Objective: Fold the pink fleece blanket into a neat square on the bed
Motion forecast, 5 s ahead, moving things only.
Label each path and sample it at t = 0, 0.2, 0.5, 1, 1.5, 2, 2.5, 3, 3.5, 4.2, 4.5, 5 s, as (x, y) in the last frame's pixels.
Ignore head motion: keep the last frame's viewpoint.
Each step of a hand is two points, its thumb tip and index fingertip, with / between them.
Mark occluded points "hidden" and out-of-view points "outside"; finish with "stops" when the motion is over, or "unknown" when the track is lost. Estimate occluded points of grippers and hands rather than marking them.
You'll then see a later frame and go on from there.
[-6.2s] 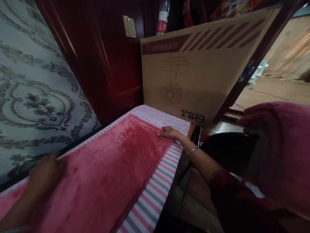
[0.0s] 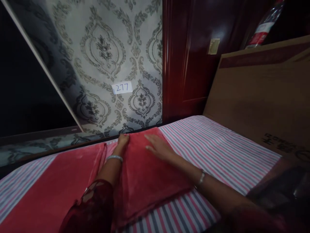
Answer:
pink fleece blanket: (114, 181) (117, 183) (114, 184) (116, 188) (115, 183) (114, 187) (113, 187) (111, 193) (111, 190) (113, 189) (116, 187) (119, 184)
left hand: (130, 133)/(128, 134) (129, 135)/(127, 136) (126, 139)/(126, 139) unknown
right hand: (146, 147)/(144, 136) (146, 139)/(147, 131) (148, 145)/(148, 137) (148, 145)/(149, 138) (149, 145)/(150, 138) (144, 164)/(142, 153) (145, 165)/(142, 154) (136, 165)/(132, 157) (99, 157)/(103, 151) (107, 152)/(106, 146) (128, 139)/(125, 133) (127, 141)/(126, 140)

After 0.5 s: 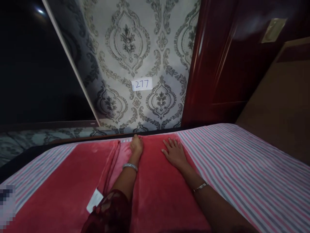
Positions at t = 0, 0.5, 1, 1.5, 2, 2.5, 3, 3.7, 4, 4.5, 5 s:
pink fleece blanket: (124, 184) (125, 190) (125, 184) (124, 190) (122, 191) (120, 198) (120, 192) (122, 192) (125, 190) (128, 187) (126, 189)
right hand: (163, 149)/(164, 141) (163, 149)/(165, 141) (164, 150)/(166, 142) (157, 172)/(156, 158) (158, 173)/(156, 160) (149, 172)/(145, 161) (112, 153)/(116, 147) (120, 150)/(120, 142) (142, 139)/(139, 132) (140, 140)/(139, 139) (138, 137)/(138, 137)

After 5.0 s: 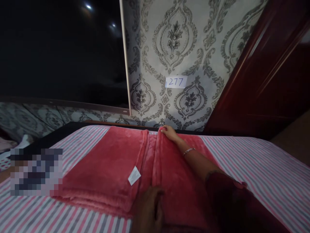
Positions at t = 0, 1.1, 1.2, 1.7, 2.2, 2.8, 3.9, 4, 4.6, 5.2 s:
left hand: (155, 204)/(164, 192) (165, 209)/(166, 186) (166, 209)/(167, 187) (131, 201)/(134, 185) (130, 199)/(136, 181) (131, 203)/(136, 184) (137, 182)/(138, 164) (137, 182)/(139, 168) (133, 179)/(138, 172) (123, 181)/(128, 169)
right hand: (161, 131)/(160, 130) (153, 142)/(154, 134) (154, 141)/(154, 134) (152, 134)/(150, 129) (151, 133)/(147, 131) (150, 134)/(147, 130) (138, 149)/(138, 141) (138, 149)/(138, 141) (138, 149)/(138, 141) (128, 157)/(133, 143)

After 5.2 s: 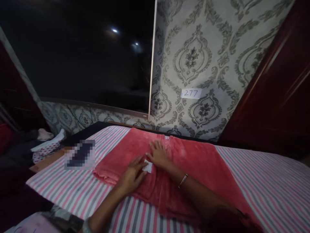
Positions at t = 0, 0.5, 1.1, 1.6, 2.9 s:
pink fleece blanket: (164, 172) (161, 174) (158, 169) (161, 169) (195, 175)
left hand: (143, 171)/(147, 162) (111, 159)/(109, 158) (106, 166)/(96, 162) (106, 165)/(95, 158) (234, 204)/(238, 198)
right hand: (146, 153)/(150, 143) (148, 155)/(150, 147) (130, 136)/(121, 136) (132, 131)/(131, 133) (215, 147)/(213, 136)

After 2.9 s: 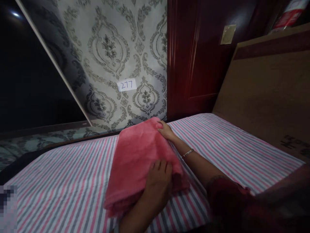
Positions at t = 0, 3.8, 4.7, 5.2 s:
pink fleece blanket: (143, 165) (127, 167) (133, 166) (136, 165)
left hand: (167, 175)/(170, 168) (89, 194)/(90, 187) (99, 154)/(98, 159) (105, 146)/(102, 147)
right hand: (158, 131)/(156, 122) (169, 177)/(170, 176) (158, 139)/(158, 145) (157, 136)/(158, 137)

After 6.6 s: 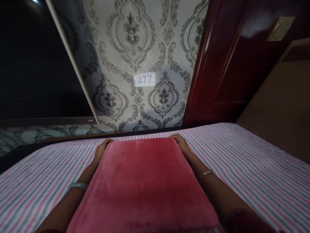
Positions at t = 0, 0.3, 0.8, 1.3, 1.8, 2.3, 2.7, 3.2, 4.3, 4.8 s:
pink fleece blanket: (143, 184) (142, 179) (141, 178) (142, 175) (142, 175) (143, 179) (141, 183) (147, 190) (148, 194) (147, 188)
left hand: (111, 146)/(113, 144) (106, 146)/(109, 143) (110, 144)/(111, 145) (114, 146)/(106, 145) (112, 145)/(113, 146) (114, 148)/(112, 148) (111, 162)/(105, 159) (100, 183)/(100, 183) outside/(89, 217) outside/(88, 226)
right hand: (173, 142)/(169, 141) (177, 138)/(174, 138) (176, 139)/(174, 140) (177, 132)/(179, 141) (172, 138)/(176, 142) (174, 139)/(178, 142) (175, 143)/(181, 148) (192, 162)/(202, 175) (216, 220)/(209, 200) (216, 226)/(207, 197)

